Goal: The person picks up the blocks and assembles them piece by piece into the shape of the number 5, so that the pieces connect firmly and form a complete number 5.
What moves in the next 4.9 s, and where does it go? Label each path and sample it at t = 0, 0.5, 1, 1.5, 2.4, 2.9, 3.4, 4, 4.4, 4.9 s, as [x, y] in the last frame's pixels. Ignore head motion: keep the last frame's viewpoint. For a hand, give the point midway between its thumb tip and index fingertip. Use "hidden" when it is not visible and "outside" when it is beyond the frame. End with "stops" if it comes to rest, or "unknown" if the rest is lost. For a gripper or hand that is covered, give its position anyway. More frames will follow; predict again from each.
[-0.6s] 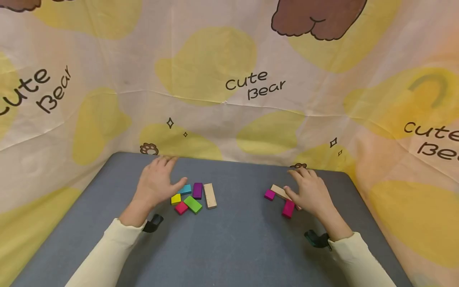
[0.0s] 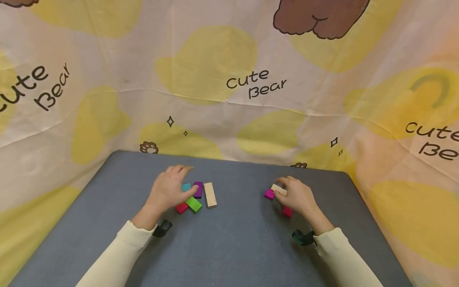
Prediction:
long natural wood block: [210, 195] [210, 195] [210, 195] [210, 196] [218, 193] [225, 186] [230, 181] [234, 180] stops
small magenta cube: [270, 194] [270, 194] [269, 193] [266, 190] [253, 185] [247, 185] [246, 182] stops
left hand: [192, 178] [198, 187] [205, 192] [208, 195] [215, 193] [221, 187] [225, 182] [229, 180] stops
right hand: [272, 189] [266, 194] [265, 194] [262, 192] [249, 187] [243, 186] [242, 183] stops

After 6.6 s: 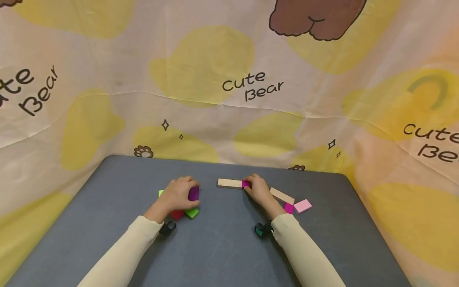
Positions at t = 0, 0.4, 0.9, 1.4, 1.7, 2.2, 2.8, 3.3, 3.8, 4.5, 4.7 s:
purple block: [194, 194] [193, 193] [196, 192] [206, 187] [210, 186] stops
left hand: [197, 195] [196, 195] [199, 193] [207, 188] [211, 187] [213, 186] [214, 185] [216, 183] [208, 191] [191, 205] [190, 207]

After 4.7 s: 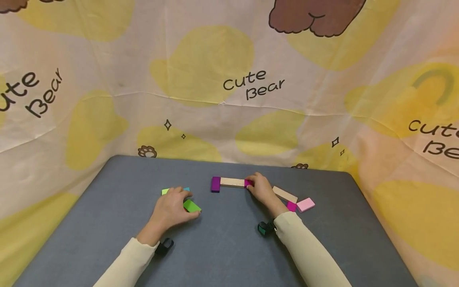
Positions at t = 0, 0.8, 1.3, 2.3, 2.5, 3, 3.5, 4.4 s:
green rectangular block: [191, 206] [191, 208] [196, 205] [209, 203] [209, 202] [208, 199] [212, 200] [212, 198]
left hand: [192, 206] [191, 208] [196, 206] [209, 204] [209, 203] [206, 202] [209, 202] [211, 201]
right hand: [243, 183] [243, 183] [243, 183] [243, 185] [243, 184] [242, 184] [243, 183] [256, 184]

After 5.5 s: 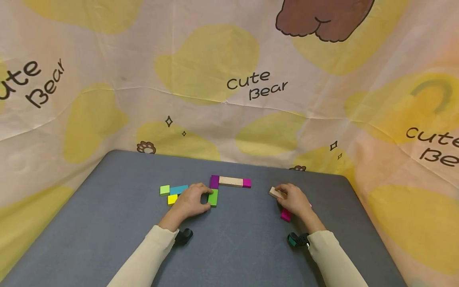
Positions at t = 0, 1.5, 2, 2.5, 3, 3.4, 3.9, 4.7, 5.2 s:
long natural wood block: [278, 194] [259, 195] [244, 201] [231, 205] [227, 206] stops
right hand: [274, 194] [257, 195] [241, 202] [230, 206] [225, 207] [223, 208] stops

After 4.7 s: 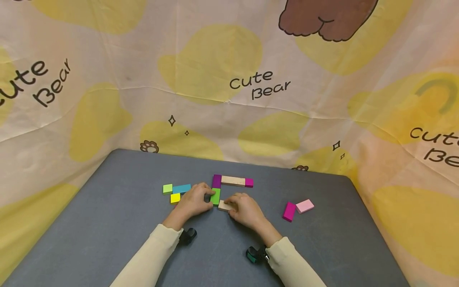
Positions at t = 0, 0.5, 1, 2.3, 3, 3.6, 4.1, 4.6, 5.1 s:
magenta rectangular block: [289, 211] [289, 211] [289, 211] [289, 211] [290, 210] [289, 210] [279, 212] [264, 215] [255, 217]
right hand: [224, 208] [222, 207] [234, 203] [278, 207] [283, 210] [283, 211] [273, 211] [258, 214] [249, 217]

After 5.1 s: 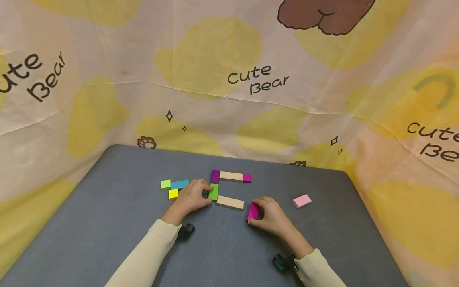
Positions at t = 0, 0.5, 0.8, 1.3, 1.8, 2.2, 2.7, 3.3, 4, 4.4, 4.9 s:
right hand: [248, 213] [242, 214] [241, 214] [240, 214] [241, 211] [248, 206] [264, 199] [284, 196] [297, 200] stops

